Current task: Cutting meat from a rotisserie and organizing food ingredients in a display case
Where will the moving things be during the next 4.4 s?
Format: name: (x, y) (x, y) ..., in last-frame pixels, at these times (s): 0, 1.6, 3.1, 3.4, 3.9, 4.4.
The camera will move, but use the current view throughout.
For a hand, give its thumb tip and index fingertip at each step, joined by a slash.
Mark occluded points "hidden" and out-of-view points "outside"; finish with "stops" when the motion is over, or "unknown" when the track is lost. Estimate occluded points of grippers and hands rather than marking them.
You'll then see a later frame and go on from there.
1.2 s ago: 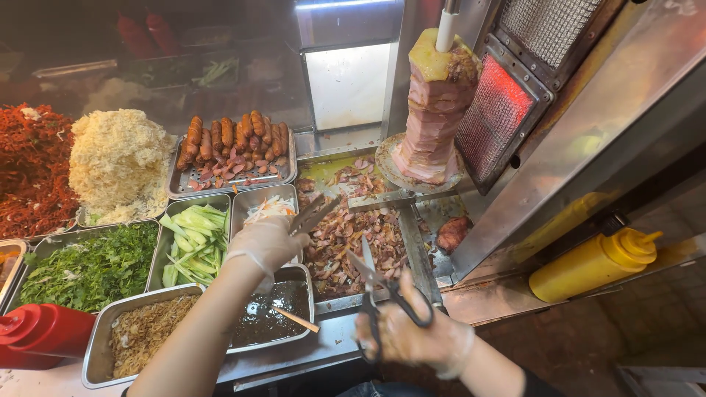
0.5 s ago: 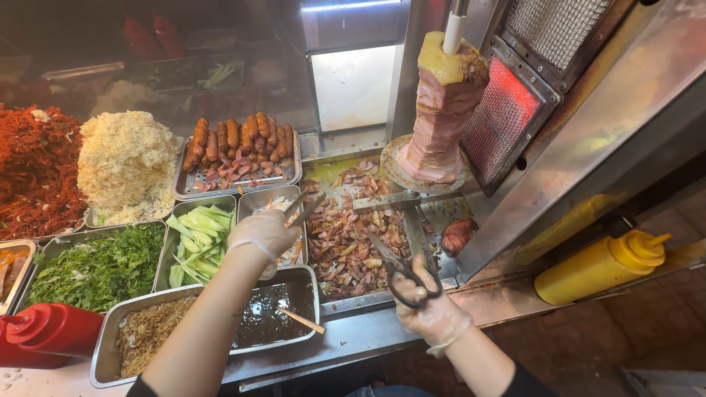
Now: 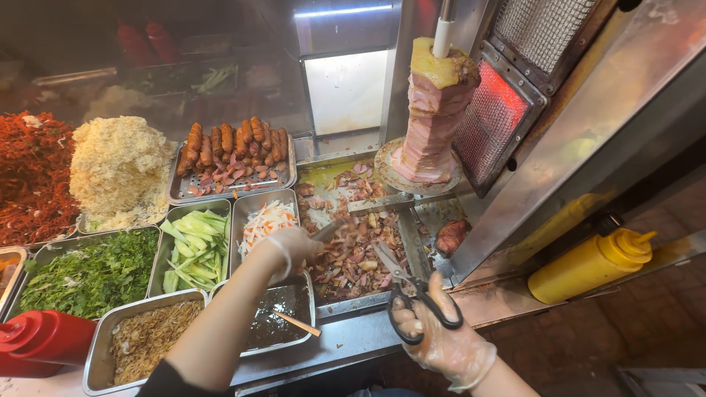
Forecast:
black-handled scissors: (405, 283) (401, 293) (400, 268) (404, 272) (418, 283) (384, 280)
metal tongs: (319, 236) hidden (316, 230) (307, 245) (305, 264) (305, 266)
left hand: (323, 249)/(314, 256) (328, 209)/(328, 203) (320, 250)/(307, 251) (305, 258)/(306, 258) (301, 274)/(297, 276) (300, 278)/(293, 291)
right hand: (435, 274)/(398, 303) (426, 289)/(395, 308) (389, 269)/(401, 283) (397, 274)/(407, 292) (437, 277)/(425, 317) (401, 265)/(389, 295)

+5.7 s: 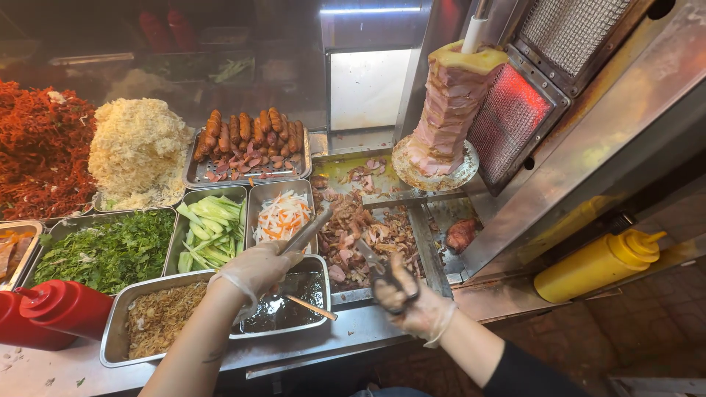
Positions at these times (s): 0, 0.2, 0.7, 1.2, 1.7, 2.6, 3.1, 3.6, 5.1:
black-handled scissors: (379, 270) (396, 271) (386, 253) (370, 248) (365, 245) (391, 274) (427, 284) (395, 292) (371, 305)
metal tongs: (299, 239) (294, 235) (302, 226) (294, 228) (276, 241) hidden hidden (331, 274) (292, 262)
left hand: (298, 253)/(293, 253) (294, 249)/(289, 255) (302, 237)/(295, 245) (295, 243)/(285, 242) (275, 263)/(264, 256) (310, 243)/(300, 234) (315, 215)/(311, 209) (332, 279)/(338, 282) (293, 281)/(278, 279)
right hand: (398, 255)/(385, 283) (416, 256)/(389, 289) (410, 237)/(377, 264) (393, 229)/(371, 259) (385, 217)/(369, 252) (414, 258)/(386, 311) (458, 284)/(426, 327) (420, 281)/(384, 333) (394, 281)/(360, 346)

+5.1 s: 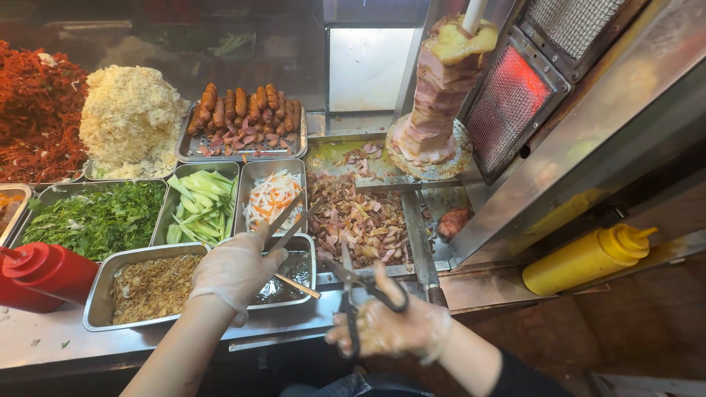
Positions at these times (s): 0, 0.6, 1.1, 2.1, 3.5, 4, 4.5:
black-handled scissors: (355, 281) (346, 261) (388, 265) (382, 250) (399, 263) (327, 310) (298, 321)
metal tongs: (278, 234) (272, 232) (278, 238) (284, 243) (251, 273) (244, 286) (244, 286)
left hand: (278, 252)/(264, 250) (273, 255)/(259, 245) (279, 260)/(266, 246) (286, 266)/(266, 243) (279, 299)/(227, 265) (334, 334)/(333, 284) (314, 353)/(326, 296)
right hand: (379, 259)/(341, 319) (367, 242)/(346, 277) (411, 251)/(394, 284) (395, 230)/(382, 254) (392, 265)/(396, 297) (331, 337)/(340, 320) (420, 334)/(427, 322)

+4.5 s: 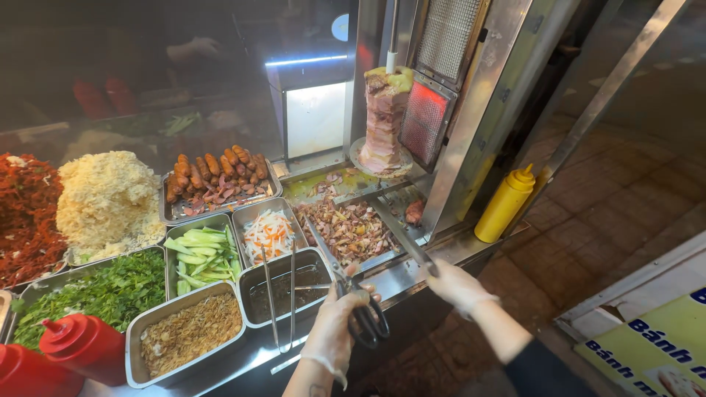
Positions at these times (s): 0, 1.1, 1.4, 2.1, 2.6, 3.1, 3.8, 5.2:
black-handled scissors: (345, 287) (303, 303) (300, 300) (303, 307) (294, 327) (269, 334) (339, 222) (231, 197)
long carving knife: (406, 241) (389, 249) (396, 250) (429, 281) (416, 263) (402, 241) stops
left hand: (368, 297)/(357, 266) (329, 323)/(322, 289) (323, 322)/(317, 290) (326, 324)/(318, 292) (321, 347)/(315, 310) (279, 314)/(276, 295) (211, 195)/(219, 196) (207, 180)/(208, 173)
right hand: (429, 279)/(429, 274) (421, 300)/(420, 289) (426, 296)/(426, 293) (463, 330)/(463, 318) (448, 317)/(449, 319) (313, 333)/(313, 315) (337, 253)/(342, 230) (206, 220)/(238, 222)

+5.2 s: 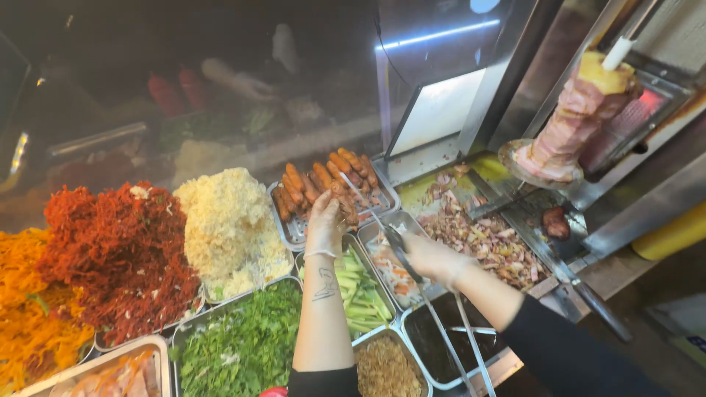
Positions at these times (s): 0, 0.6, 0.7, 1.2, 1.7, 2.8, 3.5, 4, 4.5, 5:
black-handled scissors: (388, 232) (370, 239) (363, 238) (365, 236) (365, 237) (371, 234) (372, 238) (373, 234) stops
grilled sausage: (343, 206) (334, 215) (333, 217) (337, 223) (337, 223) (328, 209) (329, 215) (332, 210) (332, 204) (331, 203)
left hand: (336, 200)/(331, 189) (332, 213)/(324, 199) (336, 213)/(328, 199) (339, 215)/(331, 201) (341, 218)/(333, 205) (331, 214)/(325, 200) (344, 215)/(333, 197) (345, 215)/(334, 200) (339, 211)/(330, 196) (338, 206)/(331, 191)
right hand: (374, 265)/(393, 257) (356, 250)/(380, 256) (354, 253)/(383, 255) (357, 255)/(388, 253) (359, 261)/(390, 253) (372, 256)/(390, 253) (366, 257)/(394, 253) (387, 251)/(399, 246) stops

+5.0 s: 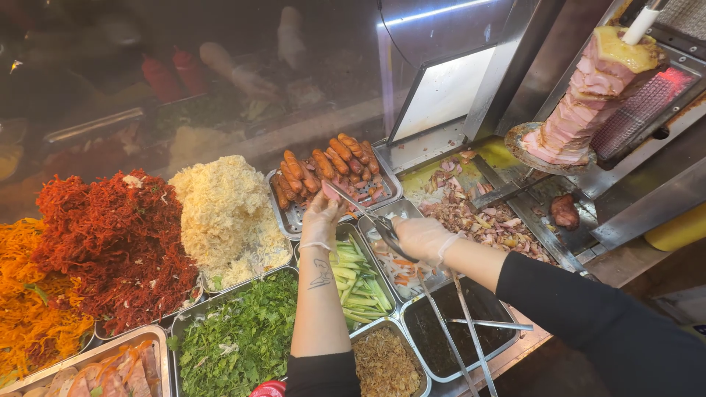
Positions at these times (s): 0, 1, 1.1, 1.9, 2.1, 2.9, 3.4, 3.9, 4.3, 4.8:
black-handled scissors: (377, 223) (374, 224) (378, 225) (376, 222) (377, 219) (388, 221) (429, 265) (480, 296) (489, 291) (487, 287)
long carving knife: (559, 253) (559, 253) (559, 253) (559, 253) (559, 253) (559, 253) (569, 260) outside (655, 283) (653, 275)
left hand: (338, 197)/(331, 182) (339, 196)/(334, 184) (341, 190)/(339, 181) (338, 192)/(336, 187) (339, 190)/(339, 183) (368, 186)/(367, 184) (427, 233)/(427, 229) (483, 265)/(479, 261) (493, 261)/(487, 258) (492, 263)/(486, 261)
right hand: (386, 247)/(399, 241) (380, 250)/(401, 243) (380, 249)/(400, 243) (390, 247)/(405, 238) (391, 247)/(407, 236) (393, 242)/(407, 249) (583, 294)/(591, 279) outside (700, 352)/(670, 320) outside/(679, 326)

